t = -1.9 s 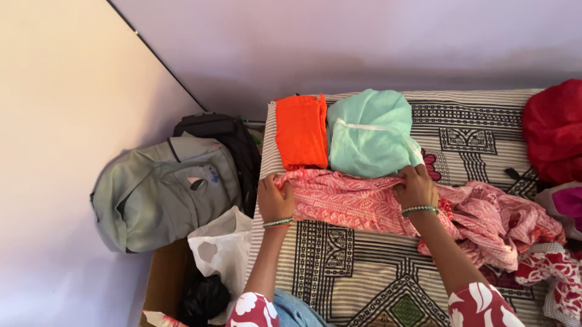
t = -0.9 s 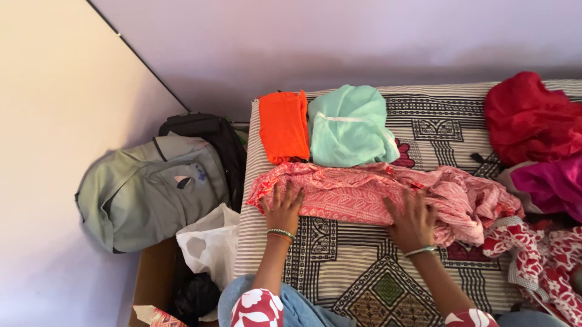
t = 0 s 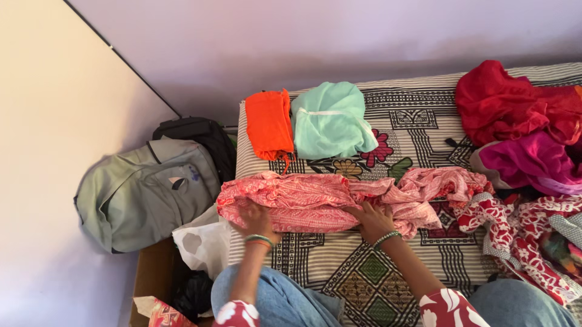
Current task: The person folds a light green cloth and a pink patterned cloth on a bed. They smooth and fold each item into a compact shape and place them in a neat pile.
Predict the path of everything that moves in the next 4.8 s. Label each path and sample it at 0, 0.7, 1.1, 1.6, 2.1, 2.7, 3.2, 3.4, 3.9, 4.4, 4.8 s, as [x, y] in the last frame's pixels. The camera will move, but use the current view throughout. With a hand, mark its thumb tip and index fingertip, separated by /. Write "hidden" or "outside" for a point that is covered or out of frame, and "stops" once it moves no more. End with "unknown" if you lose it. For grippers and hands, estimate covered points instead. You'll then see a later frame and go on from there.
pink patterned cloth: [350, 200] [350, 205] [350, 206] [353, 205] [351, 206] [353, 204] [352, 205] [355, 196] [355, 199] [355, 198] [379, 198]
left hand: [282, 238]/[259, 199] [331, 246]/[287, 212] stops
right hand: [363, 225]/[346, 205] [393, 226]/[410, 199] [392, 226]/[446, 222] [445, 198]/[443, 189] [460, 210]/[452, 198] [431, 187]/[426, 177] [430, 196]/[441, 185] [483, 173]/[487, 171] [472, 190]/[483, 168] [471, 181]/[470, 170] [491, 162]/[519, 151]

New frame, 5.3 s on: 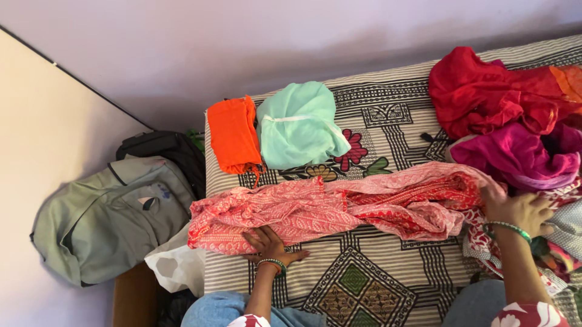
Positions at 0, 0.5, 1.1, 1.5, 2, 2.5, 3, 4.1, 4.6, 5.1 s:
pink patterned cloth: [350, 204] [359, 199] [376, 196] [378, 197] [379, 191] [379, 192] [378, 188] [379, 192] [375, 192] [381, 191]
right hand: [481, 184]/[530, 189] [535, 140]/[530, 142] [539, 136]/[559, 123] [484, 169]/[493, 144] [456, 147]/[478, 117] [429, 233]/[431, 201] [463, 151]/[490, 147] [508, 168]/[572, 151] [515, 159]/[552, 135] unknown

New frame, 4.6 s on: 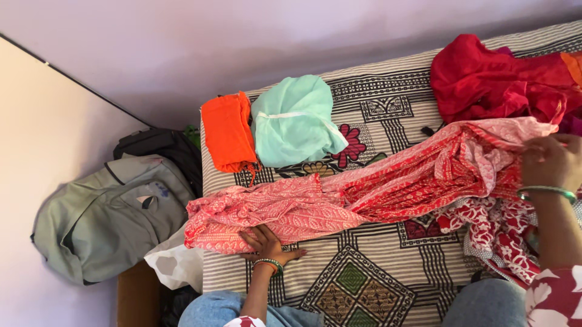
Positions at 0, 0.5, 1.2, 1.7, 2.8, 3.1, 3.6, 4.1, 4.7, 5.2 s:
pink patterned cloth: [375, 191] [381, 190] [356, 197] [334, 203] [324, 201] [322, 203] [327, 199] [369, 186] [377, 181] [357, 177]
left hand: [307, 254]/[259, 224] [307, 254]/[259, 223] [308, 254]/[259, 222] [308, 251]/[261, 221] [310, 253]/[262, 222] [310, 253]/[262, 222] [312, 251]/[263, 221] [352, 248]/[319, 214] [374, 184]/[373, 176] [369, 200]/[358, 173]

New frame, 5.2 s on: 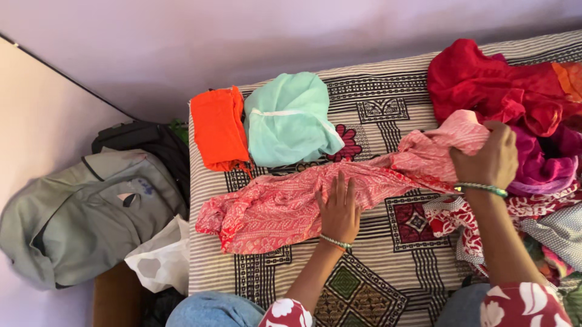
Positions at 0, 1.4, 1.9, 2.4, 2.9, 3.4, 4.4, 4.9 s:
pink patterned cloth: [350, 184] [299, 204] [297, 205] [299, 204] [296, 207] [299, 208] [351, 212] [326, 221]
left hand: [361, 208]/[350, 180] [338, 224]/[334, 185] [327, 193]/[329, 172] [332, 227]/[334, 200] [337, 231]/[323, 197] [342, 231]/[323, 199] [340, 212]/[345, 194] [272, 199]/[295, 192]
right hand: [450, 149]/[488, 128] [357, 214]/[355, 185] [359, 200]/[345, 181] [360, 223]/[344, 203] [355, 202]/[383, 172] [372, 198]/[387, 186] [380, 200]/[403, 176] [285, 236]/[288, 211]

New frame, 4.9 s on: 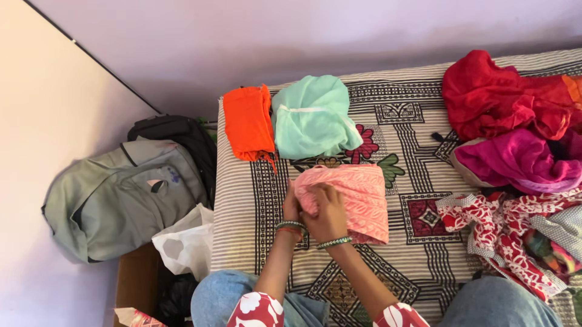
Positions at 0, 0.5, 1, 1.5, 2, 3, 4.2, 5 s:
pink patterned cloth: [344, 202] [337, 201] [335, 204] [334, 203] [336, 200] [333, 199] [335, 216] [369, 236]
left hand: [293, 182]/[313, 178] [319, 193]/[304, 170] [334, 219]/[318, 193] [343, 209]/[331, 184] [340, 207]/[330, 184] [339, 209]/[329, 184] [331, 224]/[322, 226] [348, 238]/[344, 222]
right hand: [307, 211]/[311, 188] [341, 195]/[343, 175] [332, 213]/[339, 181] [339, 210]/[336, 185] [338, 207]/[336, 183] [337, 208]/[335, 183] [361, 221]/[362, 218] [423, 242]/[392, 232]

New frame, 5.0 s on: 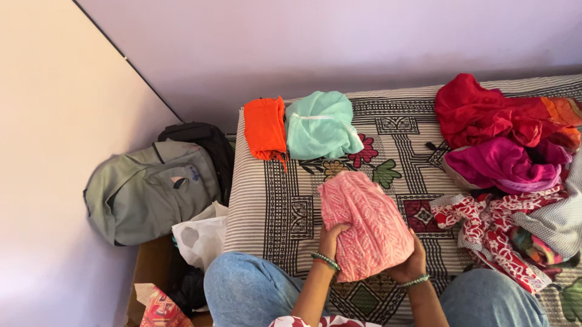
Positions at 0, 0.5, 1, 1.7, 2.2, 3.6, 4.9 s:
pink patterned cloth: [364, 224] [360, 221] [380, 199] [382, 122] stops
red and white floral garment: [500, 223] [500, 223] [500, 223] [500, 223] [500, 223] [436, 214] [362, 209]
left hand: [345, 226]/[342, 214] [350, 221]/[343, 205] [365, 207]/[355, 183] [365, 163]/[346, 139] [368, 236]/[365, 204] [371, 245]/[355, 210] [302, 206]/[265, 199]
right hand: [411, 230]/[384, 223] [381, 246]/[378, 232] [390, 228]/[392, 212] [384, 171]/[410, 157] [373, 221]/[380, 197] [362, 205]/[371, 192] [353, 242]/[372, 204]

